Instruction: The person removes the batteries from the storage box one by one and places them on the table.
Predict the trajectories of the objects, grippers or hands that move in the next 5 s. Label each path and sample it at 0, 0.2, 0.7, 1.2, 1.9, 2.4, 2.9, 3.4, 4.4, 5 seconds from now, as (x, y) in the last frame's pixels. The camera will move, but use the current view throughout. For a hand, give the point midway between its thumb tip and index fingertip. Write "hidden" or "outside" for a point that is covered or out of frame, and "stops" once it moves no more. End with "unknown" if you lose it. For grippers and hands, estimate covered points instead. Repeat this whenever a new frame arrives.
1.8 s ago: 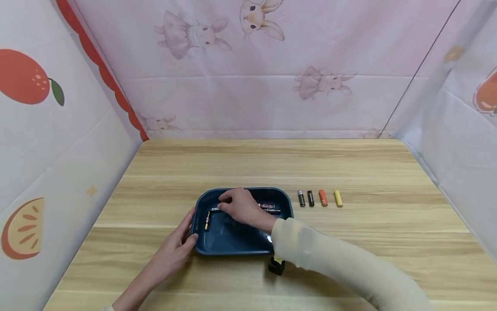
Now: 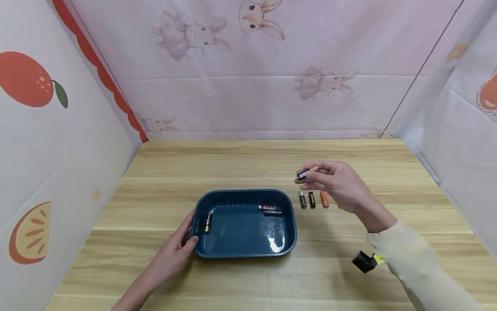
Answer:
black and copper battery: (305, 174) (323, 172) (350, 180) (356, 192) (350, 200) stops
right hand: (299, 174) (316, 174) (339, 177) (347, 193) (344, 202) (344, 200) (347, 191) (301, 180) (205, 219) (200, 220)

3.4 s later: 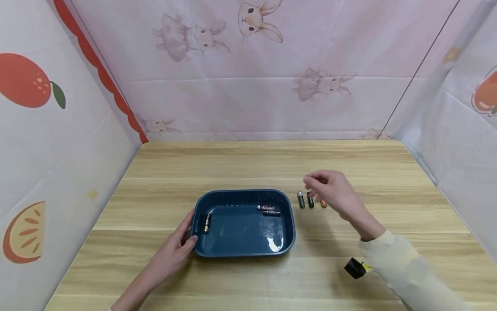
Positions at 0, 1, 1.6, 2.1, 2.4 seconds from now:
black and gold battery: (207, 223) (207, 223) (204, 222) (207, 211) (219, 201)
right hand: (300, 180) (204, 219) (199, 220) (201, 210) (215, 195)

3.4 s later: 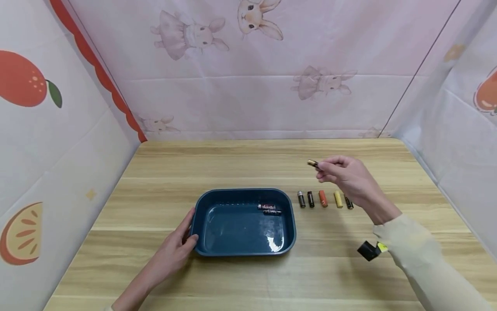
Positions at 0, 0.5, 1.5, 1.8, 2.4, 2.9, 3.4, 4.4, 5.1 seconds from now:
black and gold battery: (315, 165) (355, 179) (360, 201) stops
right hand: (314, 166) (352, 179) (355, 201) (354, 203) (354, 199) (358, 196) (350, 187) (269, 199) (266, 213)

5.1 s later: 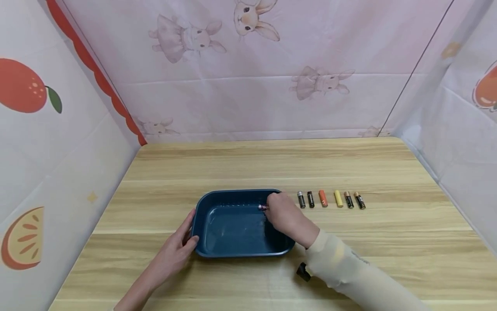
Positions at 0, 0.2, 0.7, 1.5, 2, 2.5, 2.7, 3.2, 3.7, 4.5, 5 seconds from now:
black battery: (265, 216) (263, 217) (258, 220) (269, 194) (305, 171) (355, 163) (365, 168) (374, 179) (370, 194) (369, 200) (369, 201)
right hand: (265, 214) (265, 211) (253, 220) (263, 190) (301, 167) (350, 161) (360, 167) (368, 177) (366, 190) (362, 197) (363, 196)

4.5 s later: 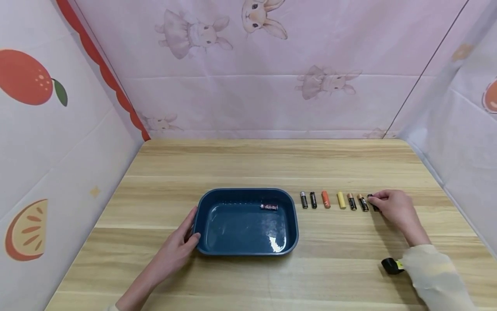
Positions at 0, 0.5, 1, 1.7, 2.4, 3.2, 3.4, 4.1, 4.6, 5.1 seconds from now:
pink patterned battery: (269, 206) (269, 206) (269, 206) (269, 206) (266, 206) (257, 212) (252, 210) (270, 182) (318, 168) (359, 159)
right hand: (366, 199) (367, 198) (371, 190) (312, 181) (261, 200) (255, 217) (249, 214) (264, 186) (311, 171) (350, 161)

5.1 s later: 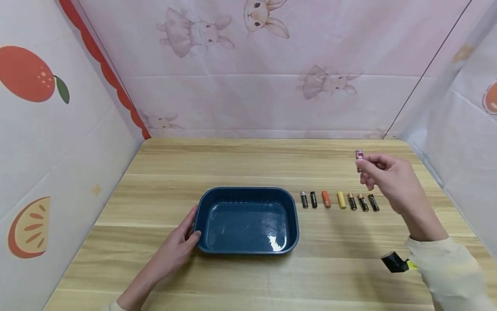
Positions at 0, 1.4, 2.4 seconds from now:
pink patterned battery: (360, 160) (388, 195) (384, 203)
right hand: (351, 162) (381, 197) (376, 204)

